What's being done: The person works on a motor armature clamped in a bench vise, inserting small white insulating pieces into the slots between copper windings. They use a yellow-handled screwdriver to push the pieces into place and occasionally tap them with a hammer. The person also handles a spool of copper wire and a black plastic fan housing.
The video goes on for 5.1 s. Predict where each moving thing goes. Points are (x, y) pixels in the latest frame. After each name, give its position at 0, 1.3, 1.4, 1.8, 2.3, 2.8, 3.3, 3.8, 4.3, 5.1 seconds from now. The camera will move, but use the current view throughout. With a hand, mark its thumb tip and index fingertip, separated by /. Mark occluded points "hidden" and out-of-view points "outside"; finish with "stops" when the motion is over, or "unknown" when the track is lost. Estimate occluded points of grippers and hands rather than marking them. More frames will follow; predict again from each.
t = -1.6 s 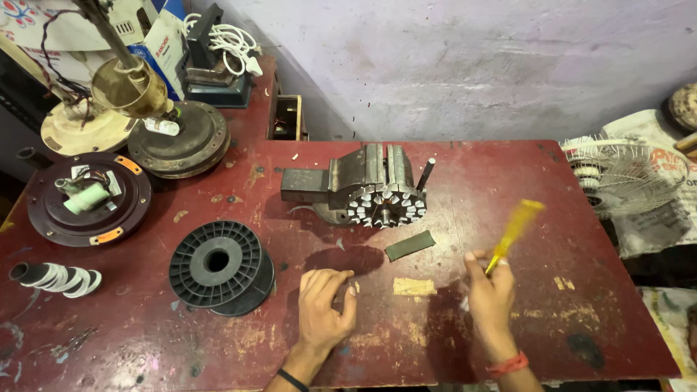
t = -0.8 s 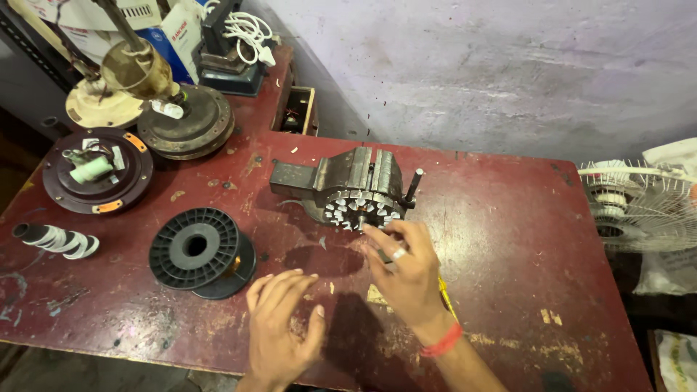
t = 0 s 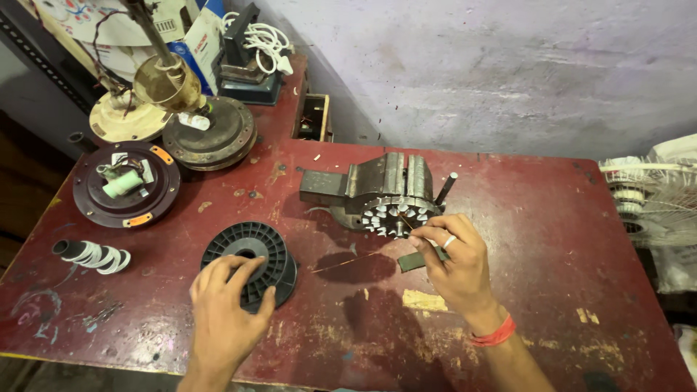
black spool of copper wire: (249, 267) (212, 280) (208, 277) (218, 267) stops
thin copper wire strand: (407, 226) (452, 242) (452, 243) (435, 252) (429, 252) (440, 241) (458, 203) (462, 174) (442, 158) (407, 208)
left hand: (271, 291)/(261, 259) (202, 277)/(185, 235) (204, 282)/(190, 241) (261, 272)/(259, 240) (382, 230)/(378, 194) (406, 214)/(406, 193) (405, 213)/(407, 190) (405, 214)/(414, 193) (397, 215)/(422, 198) (404, 212)/(406, 184)
right hand: (413, 239)/(417, 231) (471, 231)/(467, 230) (471, 231)/(467, 231) (445, 260)/(445, 261) (438, 266)/(440, 268) (453, 256)/(454, 257) (476, 188)/(476, 191) (483, 152)/(483, 159) (453, 132)/(453, 137) (414, 214)/(411, 202)

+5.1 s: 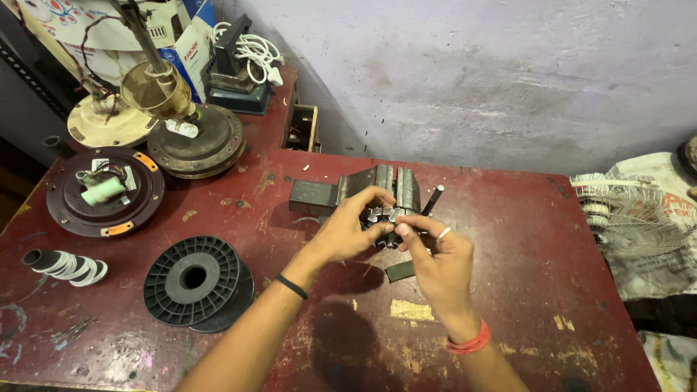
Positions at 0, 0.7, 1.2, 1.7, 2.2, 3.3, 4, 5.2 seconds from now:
thin copper wire strand: (395, 222) (387, 226) (395, 240) (399, 249) (399, 256) (372, 272) (383, 244) (385, 253)
left hand: (393, 226)/(394, 199) (388, 226)/(394, 206) (393, 230)/(392, 210) (386, 231)/(392, 210) (390, 229)/(391, 209) (369, 253)/(382, 249) (377, 380)/(386, 379) (370, 379)/(388, 384)
right hand: (402, 228)/(399, 216) (389, 235)/(391, 222) (403, 250)/(406, 242) (407, 264)/(409, 258) (406, 272)/(408, 268) (342, 384)/(342, 379) (395, 248)/(387, 244) (393, 251)/(383, 253)

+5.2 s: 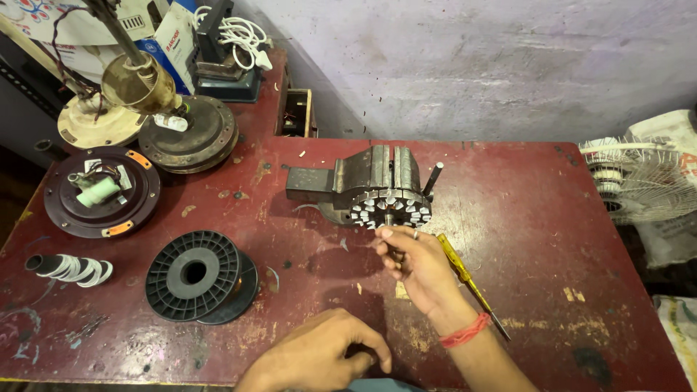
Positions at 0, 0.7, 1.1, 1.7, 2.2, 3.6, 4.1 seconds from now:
thin copper wire strand: (379, 235) (385, 233) (400, 250) (395, 230) (396, 207) (377, 205) (383, 216)
left hand: (369, 362)/(389, 366) (380, 233)/(392, 224) (390, 254)/(404, 247) (396, 242)/(390, 233) (389, 206)/(375, 185) (368, 221)/(370, 214) (369, 239)/(375, 236)
right hand: (388, 232)/(378, 235) (371, 339)/(364, 332) (417, 250)/(411, 238) (396, 222)/(396, 210) (406, 212)/(406, 204) (390, 181)/(385, 178) (390, 186)/(385, 179)

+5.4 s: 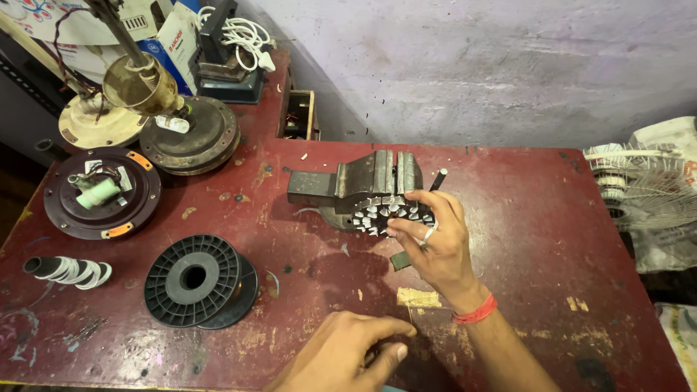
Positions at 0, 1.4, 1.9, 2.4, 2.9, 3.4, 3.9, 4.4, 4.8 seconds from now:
thin copper wire strand: (401, 272) (411, 196) (393, 190) (387, 190) (381, 214) (384, 223) (388, 237) (391, 255) (395, 261)
left hand: (398, 352)/(406, 335) (395, 212)/(393, 190) (395, 210)/(390, 188) (366, 208)/(376, 192) (374, 228)/(374, 226) (380, 238)/(379, 245) (376, 267)/(386, 265) (376, 283)/(387, 280) (374, 306)/(393, 305)
right hand: (391, 232)/(392, 221) (427, 195)/(432, 186) (397, 179)/(397, 174) (393, 185)/(391, 180) (387, 192)/(381, 185) (395, 193)/(384, 187) (389, 196)/(389, 188) (403, 216)/(405, 187) (396, 217)/(408, 190)

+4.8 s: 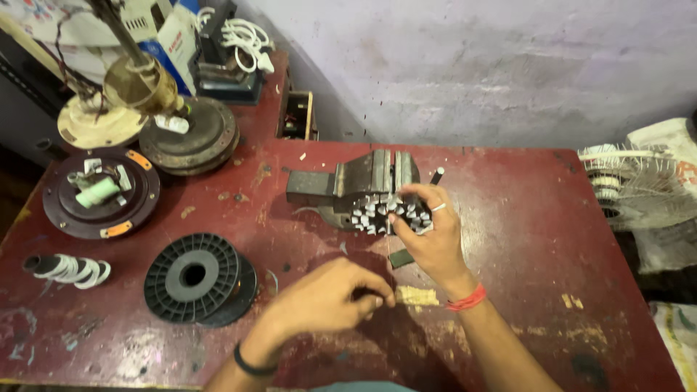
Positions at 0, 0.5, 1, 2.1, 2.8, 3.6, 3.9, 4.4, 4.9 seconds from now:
black spool of copper wire: (200, 279) (200, 279) (200, 279) (200, 279) (200, 279) (200, 279) (200, 279) (201, 266) (235, 262)
thin copper wire strand: (392, 259) (387, 235) (382, 276) (377, 244) (379, 272) (388, 253) (389, 234) (411, 230) hidden
left hand: (372, 303)/(391, 302) (344, 190)/(349, 165) (383, 211)/(390, 193) (385, 216)/(388, 196) (379, 249)/(388, 246) (395, 312)/(397, 284) (299, 280)/(281, 233) (192, 305)/(210, 246) (242, 285)/(226, 222)
right hand: (393, 216)/(404, 189) (389, 239)/(391, 226) (382, 293)/(379, 284) (378, 248)/(377, 246) (376, 305)/(373, 297) (387, 237)/(387, 225) (391, 236)/(394, 226) (411, 234)/(415, 228) (312, 305)/(307, 270)

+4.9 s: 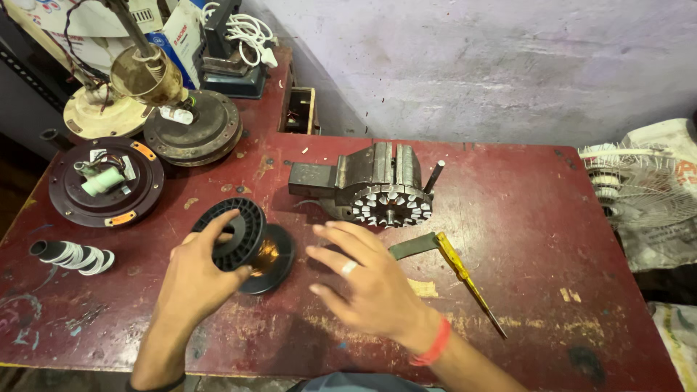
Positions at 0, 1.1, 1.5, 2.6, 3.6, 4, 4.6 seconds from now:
black spool of copper wire: (244, 246) (258, 255) (287, 329) (262, 344) (237, 261) (237, 262) (237, 255)
left hand: (249, 270)/(235, 208) (173, 217)/(220, 205) (210, 305)/(261, 270) (250, 351)/(279, 308) (274, 242)/(235, 221) (295, 242)/(277, 223) (386, 212)/(402, 182)
right hand: (319, 289)/(316, 254) (316, 272)/(318, 214) (310, 261)/(313, 188) (320, 318)/(273, 301) (373, 391)/outside (405, 233)/(420, 218) (415, 224)/(406, 227)

